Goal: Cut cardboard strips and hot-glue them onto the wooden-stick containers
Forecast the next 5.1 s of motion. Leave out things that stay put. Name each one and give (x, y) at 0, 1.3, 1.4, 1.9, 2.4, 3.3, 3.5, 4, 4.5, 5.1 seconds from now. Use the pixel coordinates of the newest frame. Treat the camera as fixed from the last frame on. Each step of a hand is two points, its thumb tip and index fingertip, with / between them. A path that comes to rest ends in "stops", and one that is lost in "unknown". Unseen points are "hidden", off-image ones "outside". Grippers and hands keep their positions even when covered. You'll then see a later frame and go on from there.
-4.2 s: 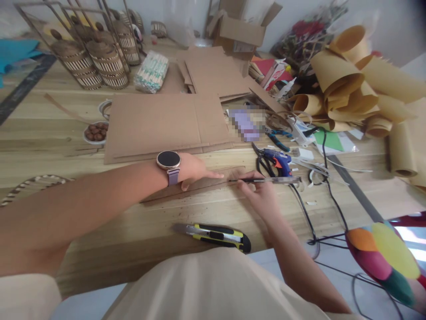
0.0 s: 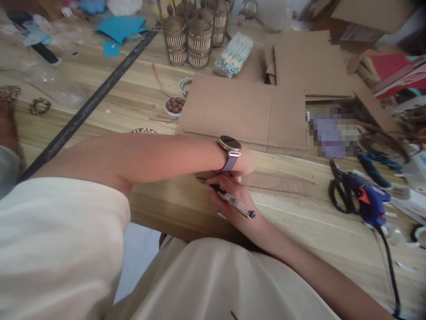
black and clear pen: (232, 200) (316, 213) (295, 209) (233, 199) (247, 200) (243, 195) (232, 193) (256, 199) (414, 221) (267, 153)
left hand: (239, 175)/(244, 177) (236, 177)/(233, 176) (231, 179)/(228, 179) (230, 173)/(233, 175) (229, 174)/(232, 175) (226, 174)/(228, 176) (226, 172)/(233, 175) (227, 177)/(226, 179) (239, 179)/(233, 174) (235, 181)/(232, 172)
right hand: (212, 189)/(205, 186) (275, 196)/(271, 197) (256, 196)/(252, 196) (212, 190)/(209, 187) (223, 190)/(221, 189) (219, 188)/(218, 190) (210, 185)/(208, 186) (232, 189)/(231, 190) (347, 194)/(346, 194) (269, 189)/(266, 172)

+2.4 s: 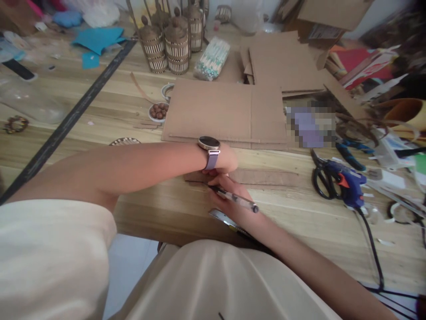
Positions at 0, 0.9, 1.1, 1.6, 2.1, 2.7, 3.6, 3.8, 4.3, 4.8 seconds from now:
black and clear pen: (234, 197) (230, 194) (220, 193) (243, 196) (385, 201) (254, 151) stops
yellow and black utility knife: (238, 228) (238, 228) (238, 228) (238, 228) (238, 228) (238, 228) (250, 231) (289, 214) (277, 189) (275, 203)
narrow cardboard strip: (244, 177) (243, 177) (244, 177) (245, 176) (242, 177) (245, 176) (244, 161) stops
wide cardboard strip: hidden hidden hidden hidden hidden (242, 185) (238, 177) (236, 178) (233, 180) (231, 179)
left hand: (218, 174)/(220, 175) (215, 174)/(217, 176) (215, 172)/(222, 175) (216, 177)/(215, 180) (228, 178)/(222, 173) (224, 180)/(221, 172) (223, 184)/(225, 172) (220, 184)/(226, 172) stops
right hand: (211, 190)/(210, 189) (206, 189)/(206, 191) (199, 186)/(197, 188) (220, 188)/(219, 190) (325, 182)/(325, 182) (257, 185)/(253, 168) (254, 239)/(253, 230) (276, 221)/(285, 214) (264, 173)/(263, 175) (264, 198)/(257, 183)

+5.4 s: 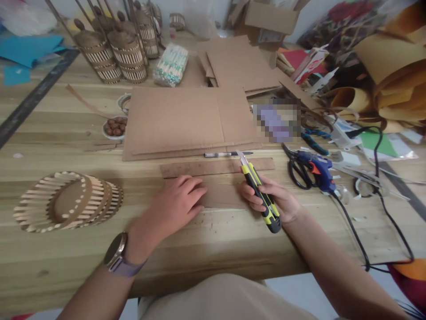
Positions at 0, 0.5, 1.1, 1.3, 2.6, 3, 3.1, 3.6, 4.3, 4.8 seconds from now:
yellow and black utility knife: (260, 193) (253, 196) (251, 206) (256, 199) (223, 193) (220, 193) hidden hidden hidden hidden
left hand: (199, 202)/(205, 191) (196, 200)/(202, 184) (195, 197)/(202, 184) (197, 192)/(202, 182) (215, 170)/(211, 148) (215, 171)/(211, 148) (214, 171)/(211, 149) (214, 171)/(211, 150) stops
right hand: (257, 188)/(240, 172) (251, 197)/(238, 179) (248, 211)/(234, 174) (249, 196)/(240, 178) (224, 197)/(220, 193) (227, 198)/(221, 195) (230, 199)/(215, 193) (221, 199)/(215, 198) (245, 195)/(228, 198) (249, 195)/(235, 197)

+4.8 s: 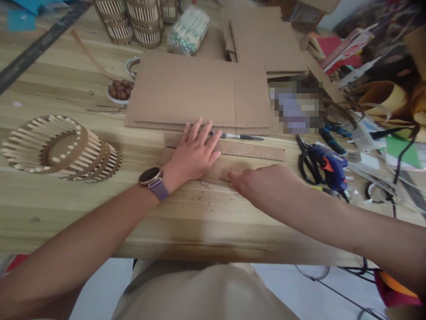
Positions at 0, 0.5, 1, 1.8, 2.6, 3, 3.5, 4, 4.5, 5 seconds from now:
yellow and black utility knife: hidden hidden hidden hidden hidden hidden hidden hidden (294, 202) (233, 181)
right hand: (253, 181)/(237, 181) (258, 183)/(243, 183) (267, 184)/(246, 183) (275, 185)/(254, 184) (283, 187)/(264, 188) (286, 187)/(265, 188) (295, 192)/(268, 187) (299, 195)/(272, 189) (302, 203)/(298, 200) (238, 183)/(241, 182)

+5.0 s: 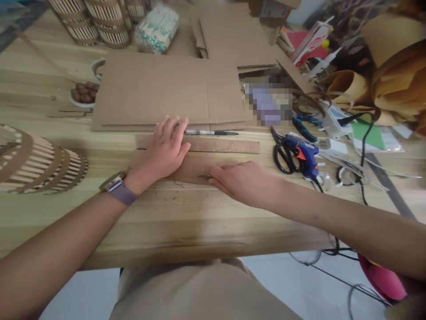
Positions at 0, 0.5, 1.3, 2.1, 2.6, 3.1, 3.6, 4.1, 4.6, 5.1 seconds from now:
yellow and black utility knife: (209, 178) (196, 177) (215, 181) (254, 188) (255, 186) (256, 188) (259, 189) (235, 179) (194, 176) (192, 175)
right hand: (213, 180)/(217, 178) (201, 177)/(206, 179) (234, 177)/(225, 181) (273, 187)/(258, 186) (258, 189)/(265, 194) (259, 189)/(266, 194) (261, 189)/(263, 191) (235, 183)/(240, 182) (198, 176)/(205, 178) (203, 174)/(202, 178)

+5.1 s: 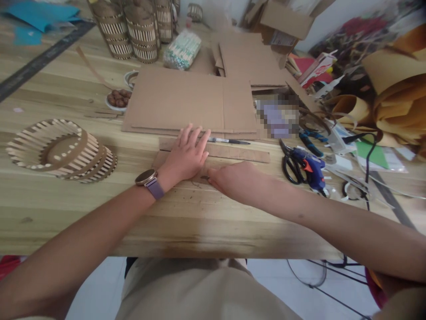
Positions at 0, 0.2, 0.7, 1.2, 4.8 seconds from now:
yellow and black utility knife: (207, 178) (213, 181) (263, 193) (253, 188) (203, 177)
left hand: (205, 152)/(208, 131) (205, 152)/(208, 132) (205, 152)/(208, 132) (205, 147)/(206, 129) (184, 143)/(188, 127)
right hand: (219, 177)/(216, 181) (233, 178)/(224, 183) (283, 195)/(273, 196) (255, 191)/(258, 191) (223, 176)/(215, 177)

